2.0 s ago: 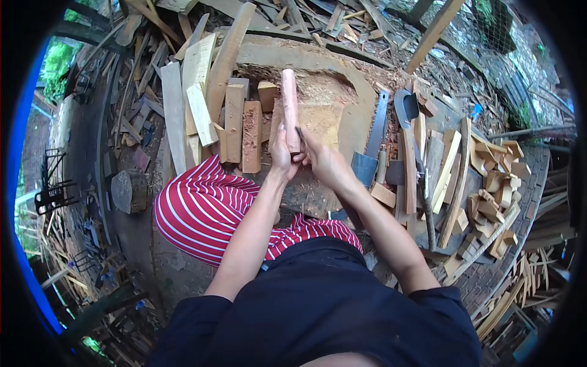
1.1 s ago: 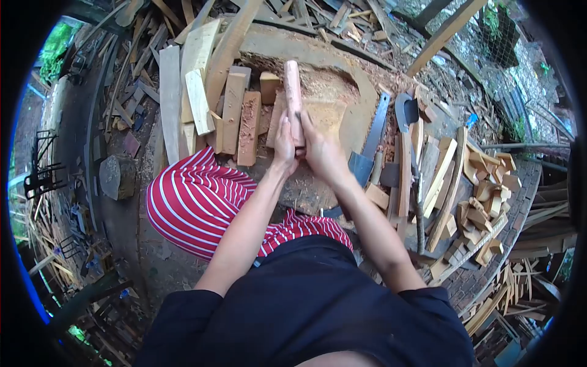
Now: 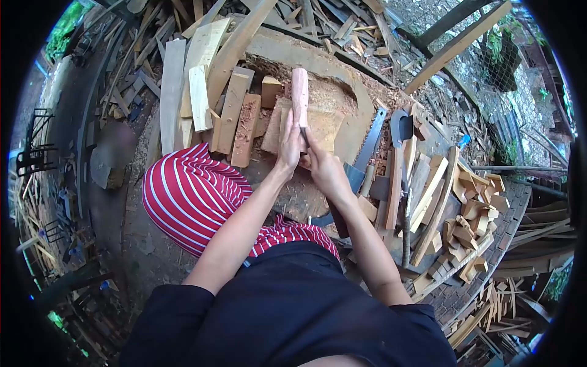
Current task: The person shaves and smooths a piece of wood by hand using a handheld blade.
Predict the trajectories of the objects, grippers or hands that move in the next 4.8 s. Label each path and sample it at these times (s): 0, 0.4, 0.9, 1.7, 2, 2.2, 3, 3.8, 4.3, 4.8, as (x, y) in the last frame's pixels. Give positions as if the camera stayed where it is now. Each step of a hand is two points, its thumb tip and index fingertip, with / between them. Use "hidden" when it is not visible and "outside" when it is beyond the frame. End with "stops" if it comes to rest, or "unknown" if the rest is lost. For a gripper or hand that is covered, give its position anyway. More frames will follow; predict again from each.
pinkish rounded wooden stick: (300, 108) (299, 104) (290, 100) (297, 107) (299, 109) (298, 113) (291, 112) (267, 124) (243, 162) (175, 302)
chisel with dark wooden handle: (327, 178) (327, 170) (323, 174) (332, 163) (334, 167) (332, 163) (334, 157) (346, 156) (338, 141) (306, 126)
left hand: (297, 124)/(293, 113) (292, 122)/(291, 110) (292, 122)/(289, 110) (297, 122)/(292, 107) (300, 121)/(294, 107) (300, 120)/(296, 107) (304, 129)/(298, 113) (301, 126)/(293, 111) (264, 130)/(280, 126) (196, 170)/(233, 156)
right hand: (310, 150)/(309, 130) (308, 149)/(309, 118) (303, 140)/(305, 116) (309, 132)/(309, 111) (313, 139)/(311, 121) (313, 139)/(310, 120) (311, 143)/(314, 114) (305, 133)/(304, 115) (322, 115)/(321, 99) (267, 152)/(261, 136)

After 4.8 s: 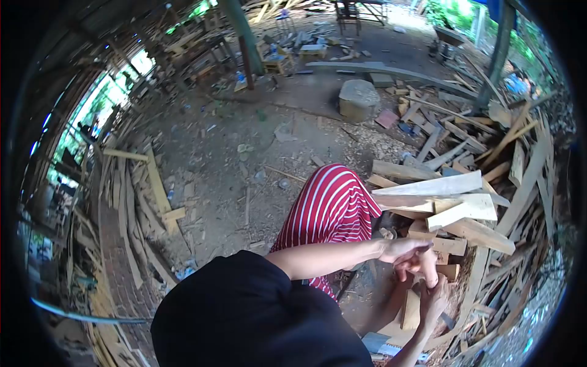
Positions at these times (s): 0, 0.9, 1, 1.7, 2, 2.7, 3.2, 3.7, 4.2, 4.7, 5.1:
pinkish rounded wooden stick: (427, 266) hidden hidden (393, 355) (377, 343) (333, 354) (353, 321) (381, 356) outside outside (458, 351)
left hand: (431, 241)/(433, 264) (402, 274)/(404, 275) (389, 266)/(389, 267) (387, 277)/(387, 278) (385, 265)/(385, 268) (141, 173)/(172, 166) (167, 182)/(189, 194) (318, 267)/(339, 280) (392, 313)/(406, 315) (396, 338)/(403, 334) (424, 316)/(423, 312)
right hand: (425, 283)/(435, 277) (437, 267)/(453, 250) (434, 258)/(448, 242) (420, 264)/(431, 252) (416, 267)/(428, 258) (395, 257)/(406, 253) (381, 258)/(391, 256) (324, 312)/(328, 313) (386, 346)/(389, 353) (397, 346)/(396, 346) (424, 336)/(431, 329)

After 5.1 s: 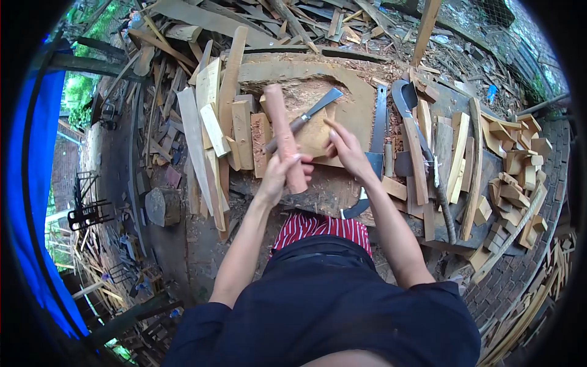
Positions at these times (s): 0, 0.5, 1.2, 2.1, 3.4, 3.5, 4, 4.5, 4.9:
pinkish rounded wooden stick: (285, 139) (177, 184) (166, 210) (149, 191) (161, 174) (150, 181) (156, 189) (146, 195) (131, 214)
chisel with dark wooden handle: (304, 119) (316, 129) (321, 190) (318, 190) (318, 203) (318, 197) (322, 200) (319, 192) (321, 197)
left hand: (296, 153)/(299, 147) (248, 154)/(270, 161) (284, 147)/(300, 157) (289, 153)/(298, 146) (290, 148)/(294, 134) (289, 149)/(299, 138) (290, 143)/(302, 131) (292, 140)/(308, 137) (296, 145)/(314, 146)
right hand: (332, 133)/(325, 121) (305, 126)/(307, 121) (308, 173)/(311, 151) (304, 170)/(309, 151) (300, 180)/(304, 159) (300, 175)/(302, 155) (302, 176)/(304, 154) (296, 168)/(299, 150) (302, 171)/(306, 149)

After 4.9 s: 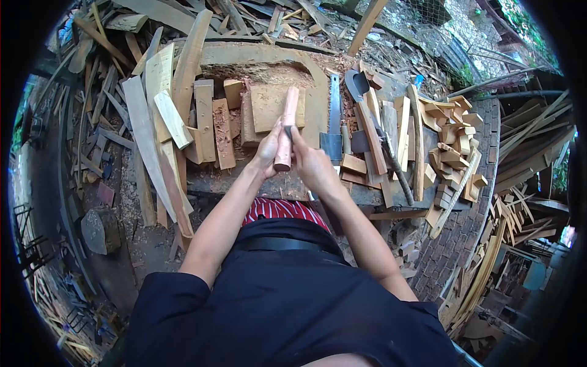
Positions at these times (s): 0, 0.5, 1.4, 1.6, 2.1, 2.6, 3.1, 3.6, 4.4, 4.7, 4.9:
pinkish rounded wooden stick: (287, 128) (285, 125) (278, 126) (277, 123) (272, 122) (268, 123) (270, 120) (271, 122) (277, 122) stops
chisel with dark wooden handle: (314, 172) (316, 149) (309, 166) (310, 149) (302, 151) (304, 130) (299, 141) (306, 121) (308, 126) (306, 130) (307, 133)
left hand: (280, 123)/(297, 124) (281, 121)/(279, 112) (265, 117)/(273, 110) (269, 118)/(282, 118) (264, 116)/(281, 124) (261, 116)/(277, 118) (263, 115)/(278, 121) (262, 114)/(279, 122) (275, 115)/(277, 106) stops
right hand: (296, 147)/(296, 126) (299, 118)/(299, 104) (289, 140)/(287, 123) (293, 118)/(291, 104) (284, 125)/(280, 108) (286, 110)/(286, 86) (279, 122)/(278, 93) (285, 91)/(284, 81) (292, 109)/(290, 86) (288, 115)/(292, 88) (291, 109)/(289, 88)

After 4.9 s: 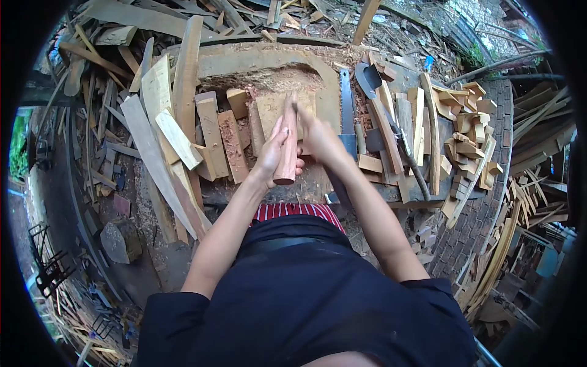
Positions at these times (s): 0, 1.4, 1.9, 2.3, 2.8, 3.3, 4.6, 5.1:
chisel with dark wooden handle: (321, 149) (322, 159) (325, 155) (327, 142) (328, 150) (327, 157) (328, 144) (330, 138)
left hand: (285, 131)/(282, 119) (293, 127)/(288, 113) (294, 132)/(287, 118) (298, 139)/(288, 122) (300, 136)/(288, 120) (297, 134)/(287, 118) (294, 135)/(288, 120) (295, 139)/(290, 123)
right hand: (302, 124)/(297, 101) (299, 130)/(297, 106) (305, 132)/(299, 105) (309, 122)/(309, 92) (314, 129)/(311, 100) (308, 139)/(304, 107) (309, 128)/(309, 99) (315, 116)/(310, 100)

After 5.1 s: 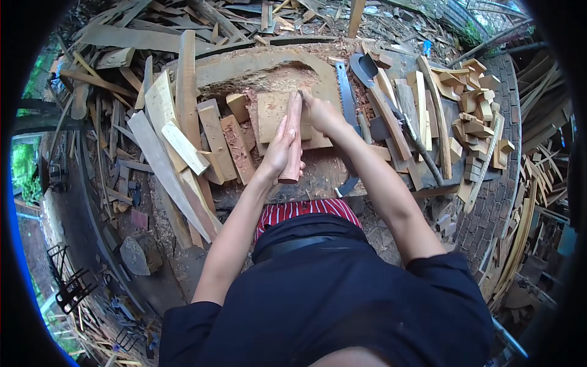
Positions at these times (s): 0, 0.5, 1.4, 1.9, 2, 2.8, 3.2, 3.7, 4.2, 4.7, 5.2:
pinkish rounded wooden stick: (292, 138) (293, 138) (296, 136) (298, 136) (295, 134) (289, 134) (287, 144) (295, 112) (289, 109) stops
chisel with dark wooden handle: (329, 129) (332, 138) (331, 140) (331, 141) (330, 149) (326, 152) (339, 136) (326, 168) (321, 172) (318, 156) (314, 155)
left hand: (292, 133)/(287, 119) (295, 133)/(287, 119) (300, 136)/(288, 116) (292, 128)/(291, 112) (292, 129)/(290, 114) (281, 127)/(287, 118) (274, 132)/(296, 136) (284, 99)/(307, 104) (279, 118)/(296, 119) (283, 112)/(292, 102) (282, 111)/(299, 110)
right hand: (311, 109)/(305, 95) (308, 111)/(302, 98) (311, 118)/(304, 99) (312, 118)/(309, 98) (313, 124)/(306, 101) (302, 140)/(297, 108) (315, 96)/(318, 91) (315, 127)/(312, 116) (303, 154)/(300, 133) (300, 126)/(303, 107) (297, 130)/(299, 109)

